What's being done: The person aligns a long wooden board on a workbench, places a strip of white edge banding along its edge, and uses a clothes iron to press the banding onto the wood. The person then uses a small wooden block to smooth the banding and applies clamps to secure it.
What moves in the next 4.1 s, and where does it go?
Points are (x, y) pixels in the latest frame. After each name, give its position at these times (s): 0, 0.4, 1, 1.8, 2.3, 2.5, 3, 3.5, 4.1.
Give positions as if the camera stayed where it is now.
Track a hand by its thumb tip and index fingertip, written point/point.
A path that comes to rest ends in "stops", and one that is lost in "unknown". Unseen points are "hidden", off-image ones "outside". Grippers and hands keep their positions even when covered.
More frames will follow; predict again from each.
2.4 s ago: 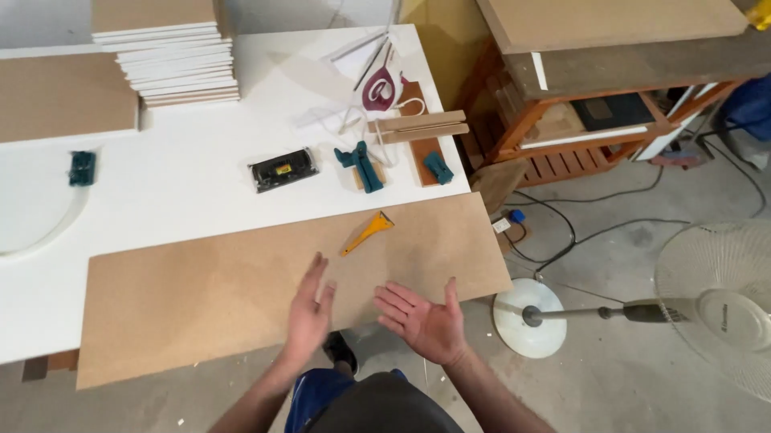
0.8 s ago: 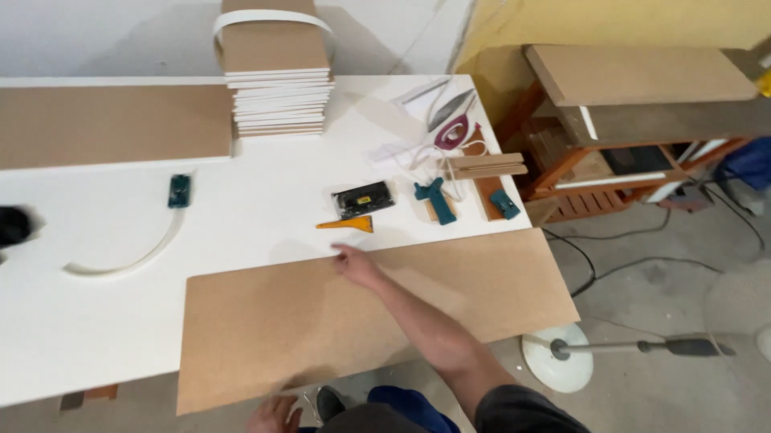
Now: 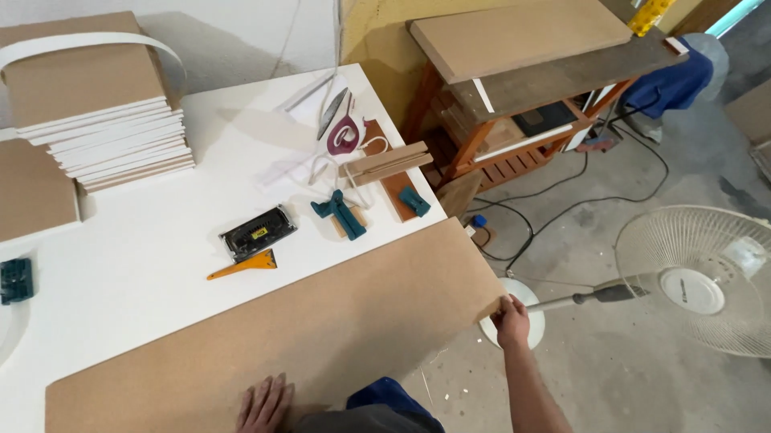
long wooden board: (289, 343) (289, 328) (211, 338) (217, 332) (200, 340) (199, 341) (210, 335) (203, 329) (190, 346)
small teal edge trimmer: (413, 201) (413, 201) (413, 201) (409, 199) (342, 200) stops
cross-shaped wooden board stand: (387, 165) (387, 165) (387, 165) (387, 165) (387, 165) (387, 162) (412, 192) (428, 247) (392, 287)
left hand: (295, 419)/(290, 384) (201, 383)/(208, 364) (35, 405)/(29, 390) (197, 342)/(172, 345) (189, 350)/(167, 352) (188, 355)/(165, 354) (190, 347)/(167, 348) (181, 340)/(158, 341) (199, 329)/(174, 334)
right hand: (506, 297)/(509, 296) (521, 247)/(522, 240) (386, 268)/(397, 255) (411, 210)/(415, 209) (346, 209)/(344, 209) (368, 192)/(391, 178) (412, 222)/(437, 204) (427, 281)/(455, 261) (413, 291)/(411, 276)

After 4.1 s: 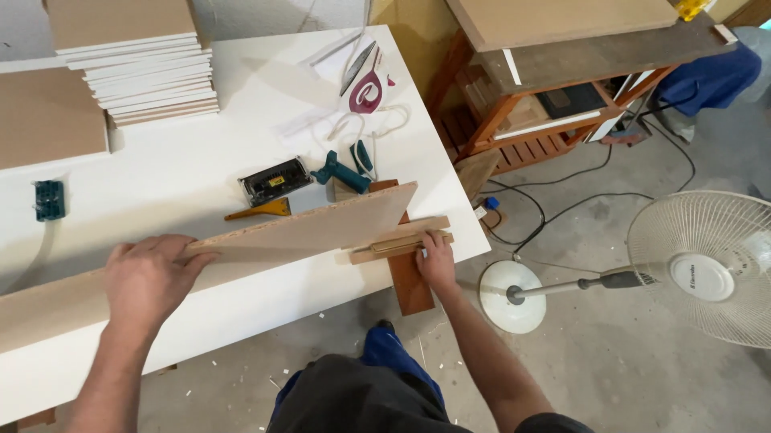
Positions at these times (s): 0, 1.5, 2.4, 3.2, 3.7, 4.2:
long wooden board: (205, 262) (273, 256) (275, 256) (263, 256) stops
left hand: (214, 250)/(190, 251) (315, 242)/(304, 232) stops
right hand: (419, 249)/(418, 234) (397, 252)/(394, 247) (398, 251)/(398, 246) (355, 269)/(353, 261) (361, 261)/(357, 258) (399, 292)/(426, 259)

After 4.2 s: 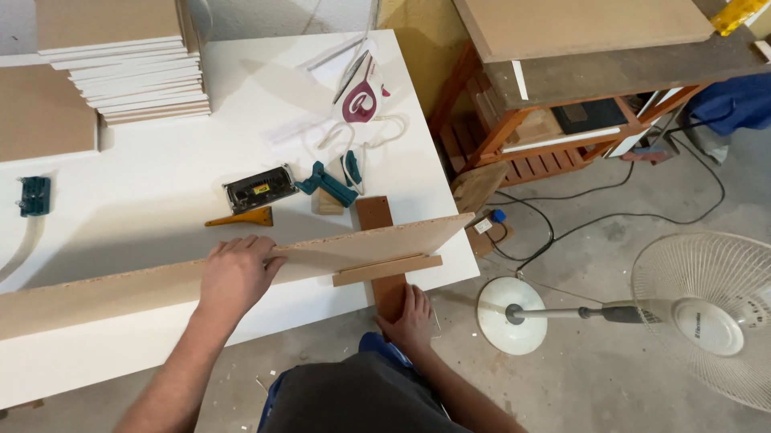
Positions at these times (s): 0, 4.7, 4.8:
long wooden board: (223, 277) (154, 295) (154, 295)
cross-shaped wooden board stand: (385, 269) (374, 258) (374, 258)
left hand: (276, 263)/(269, 253) outside outside
right hand: (373, 316)/(405, 283) (359, 301)/(354, 307) (347, 286)/(332, 285)

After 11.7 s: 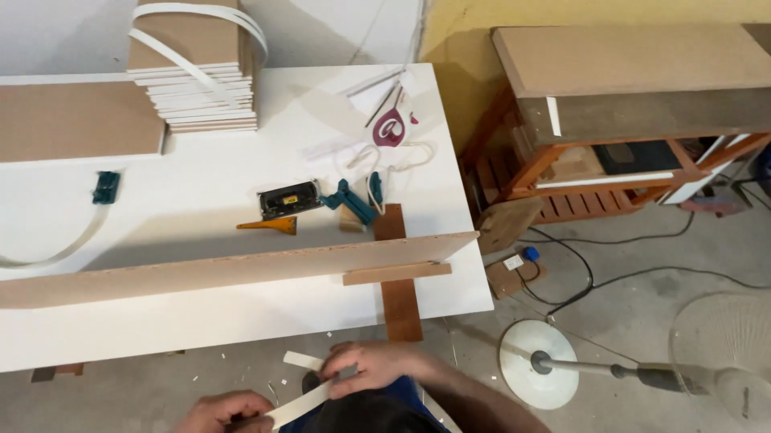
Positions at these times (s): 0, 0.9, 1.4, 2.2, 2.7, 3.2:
white edge banding strip: (295, 409) (262, 291) (258, 262) (237, 263) (233, 262) (228, 261)
left hand: (274, 421)/(271, 424) (214, 305)/(199, 320) (198, 265)/(194, 276) (199, 266)/(197, 261) (196, 266)/(195, 263) (192, 268)/(190, 264)
right hand: (334, 395)/(322, 385) (474, 241)/(473, 242) (483, 229)/(484, 229) (481, 233)/(483, 231) (476, 211)/(480, 208) (282, 288)/(279, 256)

